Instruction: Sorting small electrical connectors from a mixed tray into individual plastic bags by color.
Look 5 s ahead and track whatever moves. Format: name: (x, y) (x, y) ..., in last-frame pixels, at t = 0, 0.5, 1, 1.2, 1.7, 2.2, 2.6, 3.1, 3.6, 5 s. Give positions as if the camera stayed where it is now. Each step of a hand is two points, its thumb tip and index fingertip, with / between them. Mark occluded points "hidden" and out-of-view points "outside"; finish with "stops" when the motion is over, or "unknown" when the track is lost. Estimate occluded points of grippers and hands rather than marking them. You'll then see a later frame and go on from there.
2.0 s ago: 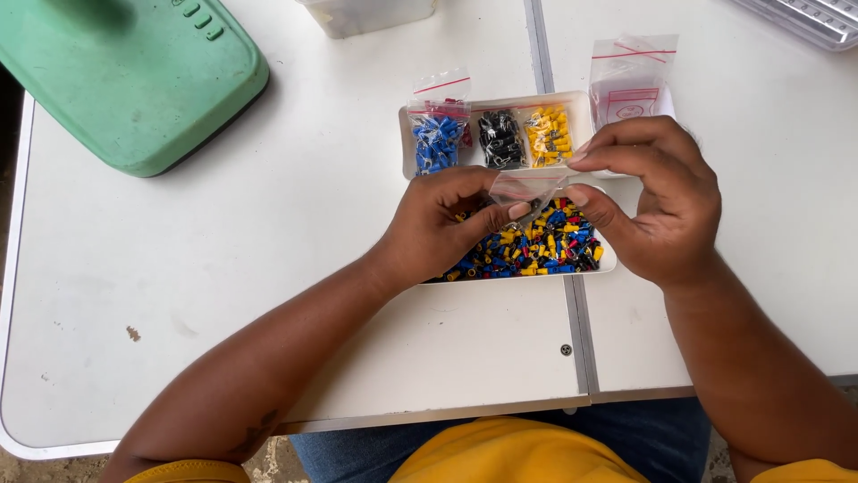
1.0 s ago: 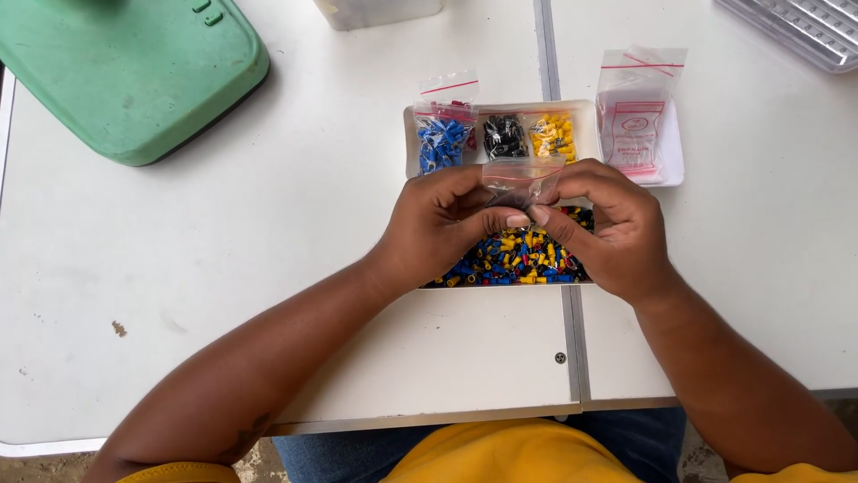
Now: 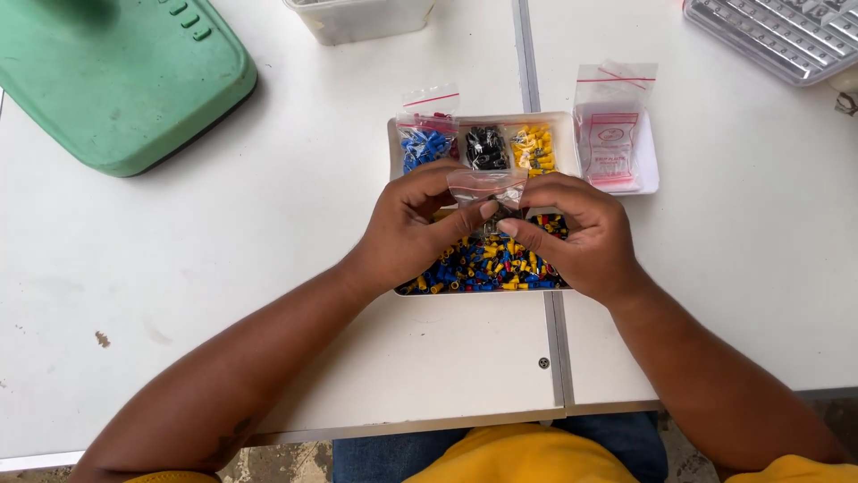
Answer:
small clear zip bag partly filled with black connectors: (489, 200) (491, 204) (492, 204) (493, 207) (498, 199) (498, 214) (487, 206) (491, 198) (491, 199) (509, 214)
left hand: (495, 212)/(499, 183) (489, 209)/(492, 185) (496, 211)/(497, 190) (496, 217)/(496, 196) (484, 201)/(491, 181) (489, 206)/(494, 192) (482, 195)/(480, 184) (483, 195)/(479, 184) (484, 195)/(480, 184) (492, 213)/(488, 200)
right hand: (510, 224)/(516, 208) (524, 208)/(518, 201) (522, 223)/(524, 186) (506, 231)/(508, 199) (518, 211)/(520, 197) (502, 224)/(505, 205) (533, 227)/(537, 218) (463, 267)/(462, 259) (464, 267)/(457, 260) (555, 217)/(557, 204)

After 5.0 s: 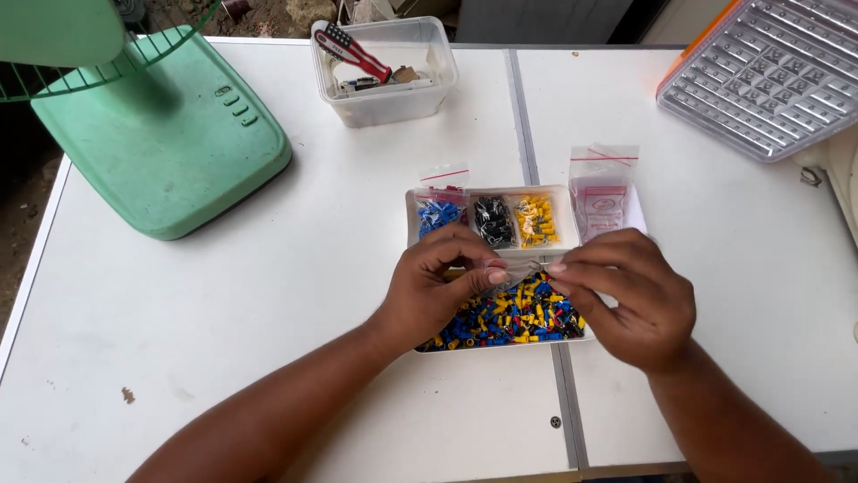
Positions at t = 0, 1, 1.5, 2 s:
small clear zip bag partly filled with black connectors: (516, 276) (499, 271) stops
small black connector: (540, 266) (496, 252) stops
left hand: (501, 275)/(497, 264) (496, 271)/(493, 258) (491, 268)/(491, 251) (489, 267)/(492, 246)
right hand: (558, 280)/(559, 269) (517, 258)/(506, 248) (514, 252)/(515, 247) (504, 256)/(509, 249)

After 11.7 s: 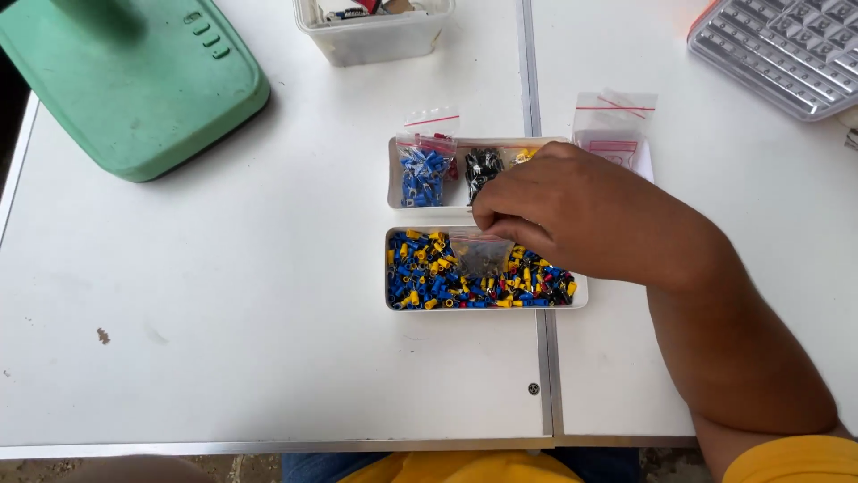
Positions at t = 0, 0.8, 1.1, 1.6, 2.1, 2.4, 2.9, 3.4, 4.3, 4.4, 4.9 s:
small black connector: hidden hidden hidden hidden (522, 230) (509, 245) hidden hidden hidden hidden hidden
left hand: (227, 139)/(281, 138) (457, 247)/(455, 233) (458, 252)/(464, 233) (458, 262)/(470, 239) (446, 247)/(459, 231) (454, 256)/(457, 237) (464, 266)/(469, 242) (461, 263)/(460, 246) (460, 273)/(474, 246) (456, 269)/(471, 247) (462, 252)/(474, 251)
right hand: (491, 225)/(495, 234) (506, 246)/(504, 204) (539, 240)/(537, 229) (522, 254)/(521, 245) (531, 233)/(528, 227) (518, 248)/(517, 243) (494, 267)/(486, 257) (491, 275)/(498, 257) (547, 250)/(545, 228) (575, 240)/(577, 226) (556, 255)/(556, 247)

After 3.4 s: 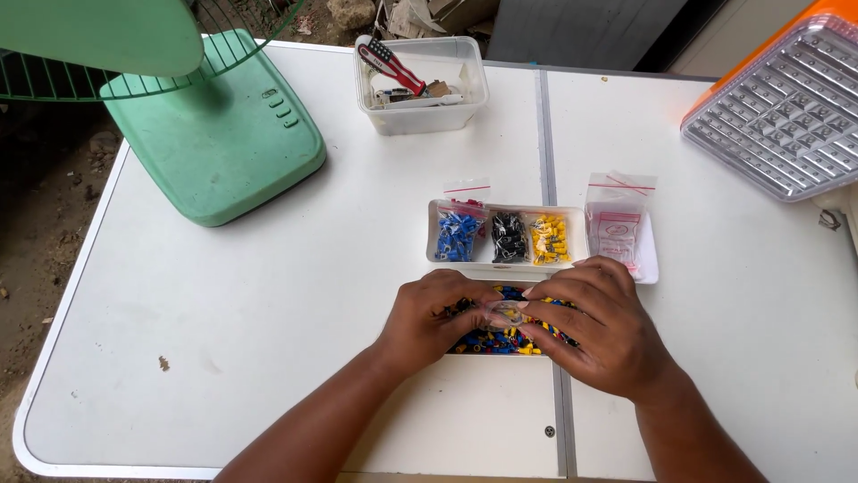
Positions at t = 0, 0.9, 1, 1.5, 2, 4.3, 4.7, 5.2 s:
left hand: (493, 313)/(493, 299) (491, 321)/(504, 298) (488, 318)/(502, 299) (498, 306)/(506, 304) (507, 323)/(508, 314) (493, 301)/(506, 293) stops
right hand: (522, 326)/(529, 312) (568, 306)/(567, 288) (590, 298)/(592, 286) (571, 307)/(570, 300) (575, 299)/(574, 288) (711, 413)/(686, 361) (594, 308)/(587, 292) (586, 312)/(586, 306)

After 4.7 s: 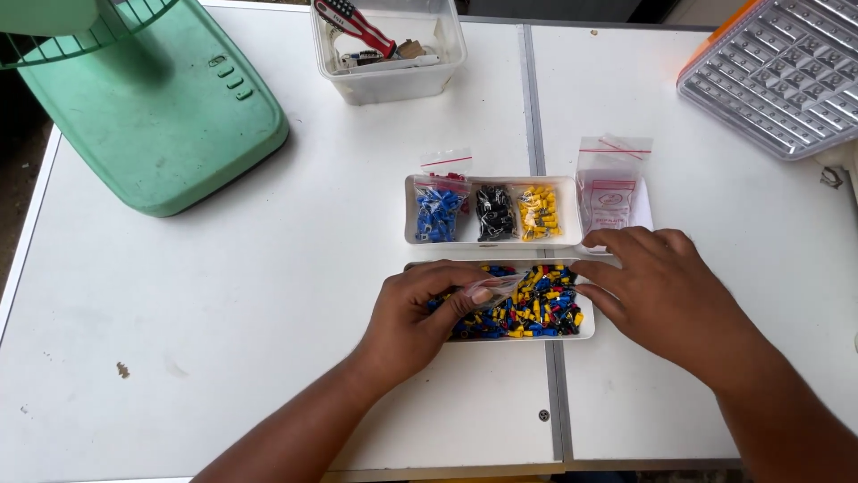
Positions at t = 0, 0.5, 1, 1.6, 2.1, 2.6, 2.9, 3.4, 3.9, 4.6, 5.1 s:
small clear zip bag partly filled with black connectors: (493, 291) (492, 291) (489, 290) (486, 299) (477, 292) (474, 297) (475, 294) (478, 279) (483, 286) (477, 289) (485, 292)
small black connector: hidden hidden (553, 278) (480, 279) (463, 273) hidden hidden hidden hidden hidden hidden
left hand: (482, 292)/(493, 282) (480, 289)/(490, 282) (481, 290)/(486, 283) (481, 296)/(487, 286) (468, 282)/(477, 269) (470, 287)/(484, 273) (469, 287)/(488, 272) (481, 303)/(486, 255) (486, 312)/(486, 282) (486, 307)/(489, 285) (488, 312)/(490, 278)
right hand: (588, 288)/(580, 270) (579, 291)/(579, 285) (566, 283)/(563, 269) (494, 283)/(492, 281) (499, 298)/(480, 273) (515, 281)/(487, 288) (514, 282)/(488, 282) (507, 282)/(502, 277) (513, 307)/(502, 284) (504, 289)/(499, 283) (506, 297)/(502, 292)

